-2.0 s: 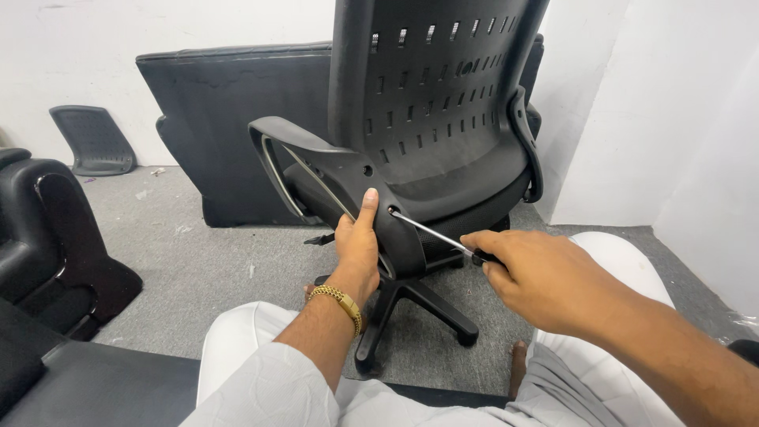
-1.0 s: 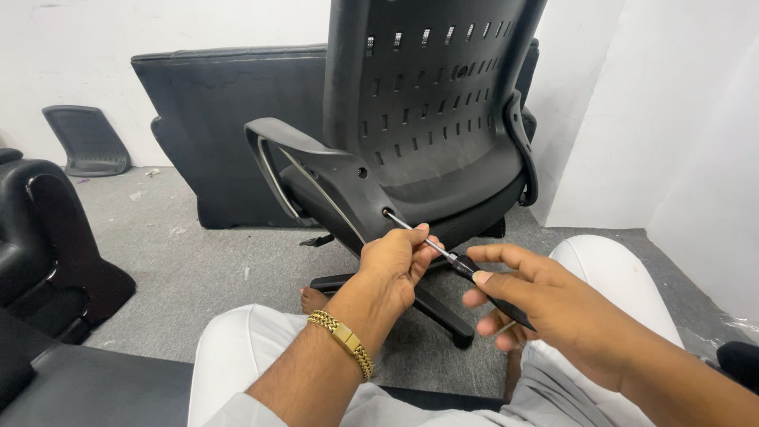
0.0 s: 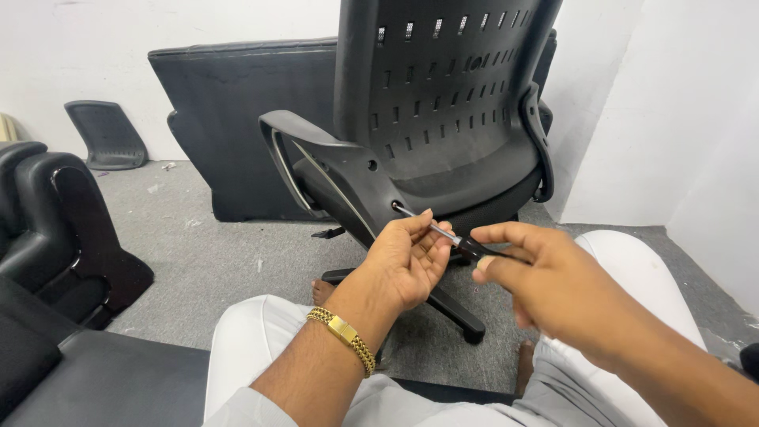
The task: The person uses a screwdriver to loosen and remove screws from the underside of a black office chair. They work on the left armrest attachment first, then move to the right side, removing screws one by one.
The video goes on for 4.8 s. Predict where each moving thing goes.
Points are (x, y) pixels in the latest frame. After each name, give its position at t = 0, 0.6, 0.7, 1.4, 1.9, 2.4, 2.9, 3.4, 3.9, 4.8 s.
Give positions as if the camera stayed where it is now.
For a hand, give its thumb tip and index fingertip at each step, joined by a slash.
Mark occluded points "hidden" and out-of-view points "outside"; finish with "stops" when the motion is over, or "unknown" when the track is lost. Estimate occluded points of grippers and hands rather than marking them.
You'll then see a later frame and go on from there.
right hand: (482, 272)/(481, 247) (496, 247)/(474, 246) (485, 259)/(471, 239) (503, 242)/(473, 251) (484, 264)/(481, 235) (474, 279)/(469, 250) (517, 240)/(479, 248) (492, 255)/(480, 251) (486, 291)/(487, 264) (480, 278)/(472, 256)

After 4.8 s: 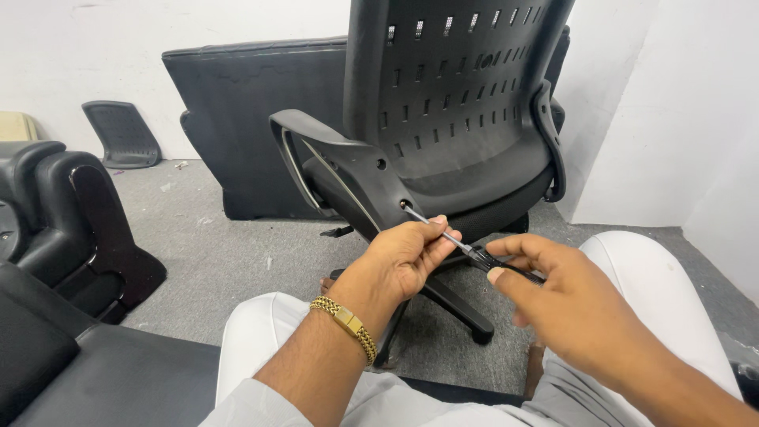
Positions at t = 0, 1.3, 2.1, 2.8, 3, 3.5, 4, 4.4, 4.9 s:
left hand: (441, 217)/(446, 223) (435, 214)/(447, 211) (432, 221)/(444, 222) (430, 212)/(432, 220) (433, 211)/(434, 218) (436, 215)/(435, 222) (433, 216)/(435, 219) (428, 212)/(432, 213) (431, 211)/(434, 220)
right hand: (492, 277)/(484, 254) (501, 269)/(490, 252) (496, 275)/(485, 243) (507, 280)/(496, 246) (502, 280)/(492, 244) (495, 280)/(491, 251) (493, 276)/(489, 247) (510, 250)/(488, 254) (484, 288)/(484, 255)

